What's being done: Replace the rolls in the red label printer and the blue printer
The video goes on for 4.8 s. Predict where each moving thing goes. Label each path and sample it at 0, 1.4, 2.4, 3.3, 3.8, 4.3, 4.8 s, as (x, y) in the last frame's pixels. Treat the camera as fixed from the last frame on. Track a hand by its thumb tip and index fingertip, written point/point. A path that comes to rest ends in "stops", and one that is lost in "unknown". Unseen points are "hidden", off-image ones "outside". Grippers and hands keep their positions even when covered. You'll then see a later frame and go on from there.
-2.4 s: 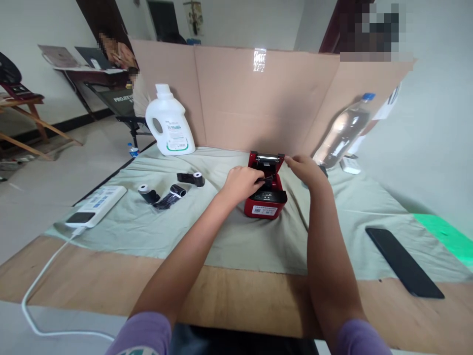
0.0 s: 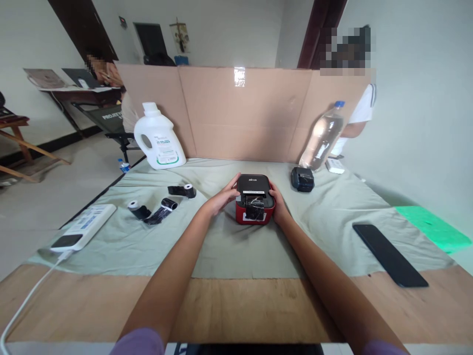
red label printer: (254, 200) (254, 200) (177, 170) stops
left hand: (239, 194)/(243, 174) (244, 191)/(245, 190) (166, 166)/(167, 161) (239, 214)/(244, 207) stops

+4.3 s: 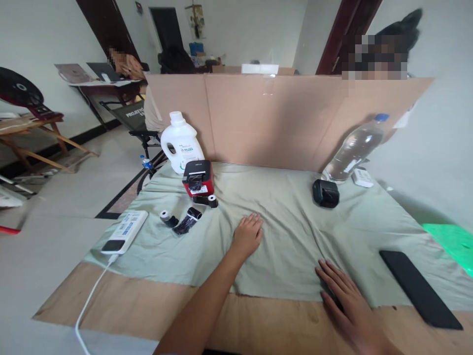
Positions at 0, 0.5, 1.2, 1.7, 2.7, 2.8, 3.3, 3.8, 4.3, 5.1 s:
small dark blue printer: (325, 193) (325, 193) (318, 195) (274, 222) (272, 225) stops
right hand: (323, 293)/(315, 267) (326, 248)/(329, 234) (308, 203)/(334, 196) (265, 231)/(290, 213) (280, 225)/(284, 214) (282, 224)/(284, 214) (399, 279)/(420, 280) (397, 279)/(415, 281) (400, 280)/(418, 282) (353, 245)/(360, 235)

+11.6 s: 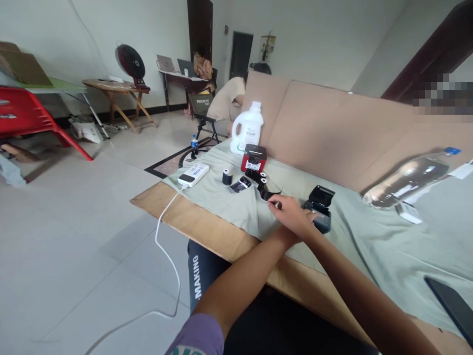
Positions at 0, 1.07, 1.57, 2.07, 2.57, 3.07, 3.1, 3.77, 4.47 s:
black label roll: (245, 182) (286, 194) (322, 203) (314, 206) (318, 209) (320, 211) (321, 212) hidden hidden
left hand: (314, 220)/(319, 214) (304, 218)/(307, 215) (304, 219)/(308, 215) (305, 220)/(308, 216) (309, 218)/(311, 209) (314, 213)/(319, 212) (314, 213)/(319, 212) (315, 212)/(317, 205) (313, 212)/(316, 206)
right hand: (271, 204)/(267, 205) (294, 195)/(294, 188) (329, 205)/(331, 202) (324, 210)/(318, 205) (327, 215)/(319, 212) (334, 196)/(330, 190) (333, 196)/(329, 191) (329, 213)/(324, 202) (329, 214)/(329, 201)

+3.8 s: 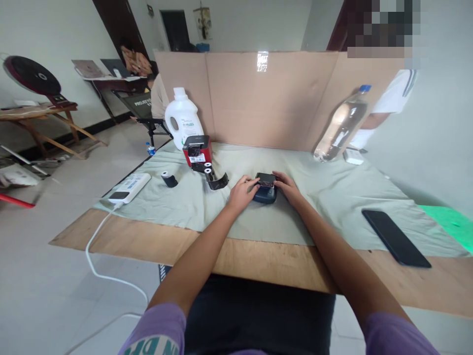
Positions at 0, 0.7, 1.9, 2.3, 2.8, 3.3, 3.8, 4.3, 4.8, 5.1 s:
left hand: (258, 185)/(260, 178) (257, 186)/(261, 179) (258, 186)/(263, 181) (258, 187)/(262, 180) (267, 204)/(257, 174) (266, 204)/(261, 177) (266, 204)/(261, 177) (260, 202)/(255, 174) stops
right hand: (274, 182)/(270, 173) (274, 182)/(274, 170) (272, 183)/(272, 171) (273, 183)/(273, 172) (276, 185)/(274, 177) (272, 182)/(273, 179) (271, 191)/(268, 187) (253, 194)/(270, 184) (262, 198)/(273, 179) (262, 199)/(271, 181)

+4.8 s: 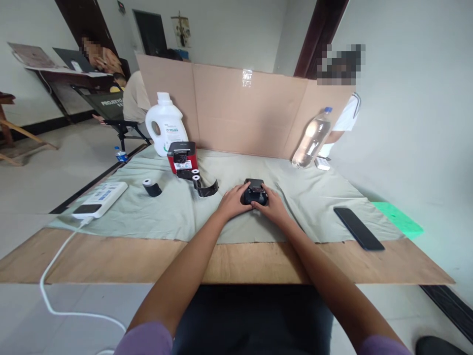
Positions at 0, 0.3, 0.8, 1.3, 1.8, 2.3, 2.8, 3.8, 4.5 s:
small dark blue printer: (255, 193) (255, 192) (254, 191) (293, 172) stops
black label roll: (194, 175) (194, 175) (194, 175) (194, 175) (194, 175) (191, 173) (229, 164) (245, 181) (240, 188)
left hand: (254, 206)/(250, 183) (253, 206)/(249, 186) (247, 207)/(244, 180) (249, 208)/(246, 183) (244, 193)/(245, 190) (252, 211)/(248, 216) (250, 202)/(251, 204) (244, 193)/(244, 197) (241, 187)/(242, 187)
right hand: (252, 203)/(261, 184) (252, 204)/(260, 187) (244, 203)/(264, 188) (286, 179)/(299, 175) (291, 170)/(314, 165) (189, 174)/(192, 175) (234, 168)/(226, 163) (251, 186)/(247, 179) (243, 193)/(238, 188)

